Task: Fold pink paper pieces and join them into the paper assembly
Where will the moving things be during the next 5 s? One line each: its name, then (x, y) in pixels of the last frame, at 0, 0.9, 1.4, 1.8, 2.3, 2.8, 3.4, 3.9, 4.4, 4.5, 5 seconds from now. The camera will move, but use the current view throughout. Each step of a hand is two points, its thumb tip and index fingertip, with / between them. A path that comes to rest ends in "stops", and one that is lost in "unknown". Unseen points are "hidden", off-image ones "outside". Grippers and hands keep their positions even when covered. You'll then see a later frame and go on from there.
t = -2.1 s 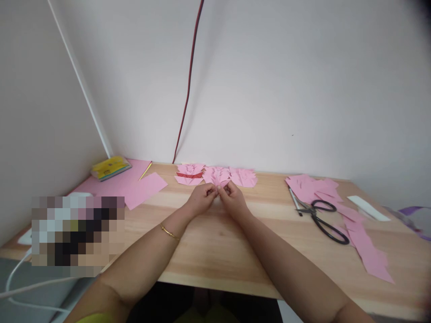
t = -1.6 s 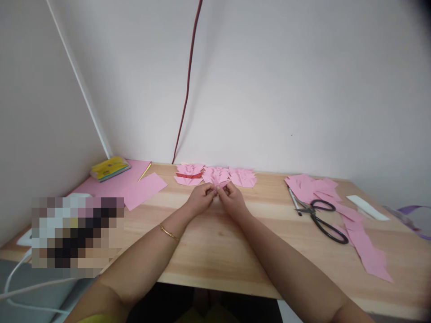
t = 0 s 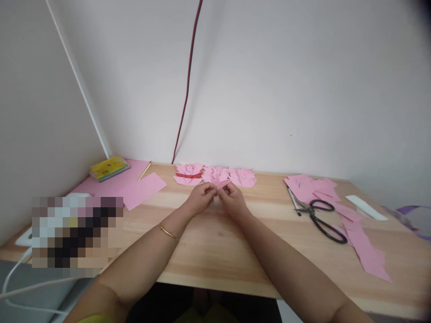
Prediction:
small folded pink paper piece: (220, 185) (220, 185) (218, 186) (217, 184) (217, 184) (213, 188) (209, 189) (208, 191) (209, 190) (210, 189) (214, 184)
left hand: (218, 191)/(217, 195) (218, 193)/(216, 197) (217, 191)/(215, 195) (213, 189)/(215, 189) (208, 186)/(212, 186) (207, 188)/(213, 187) (205, 190)/(211, 187) (207, 194)/(211, 191) (211, 193)/(213, 191) (212, 192)/(212, 192) (214, 190)/(212, 191)
right hand: (218, 188)/(219, 192) (219, 186)/(220, 192) (217, 189)/(219, 192) (217, 190)/(217, 186) (216, 193)/(216, 185) (218, 193)/(214, 186) (212, 191)/(210, 185) (212, 196)/(207, 190) (212, 195)/(212, 193) (213, 193)/(214, 193) (215, 191)/(219, 189)

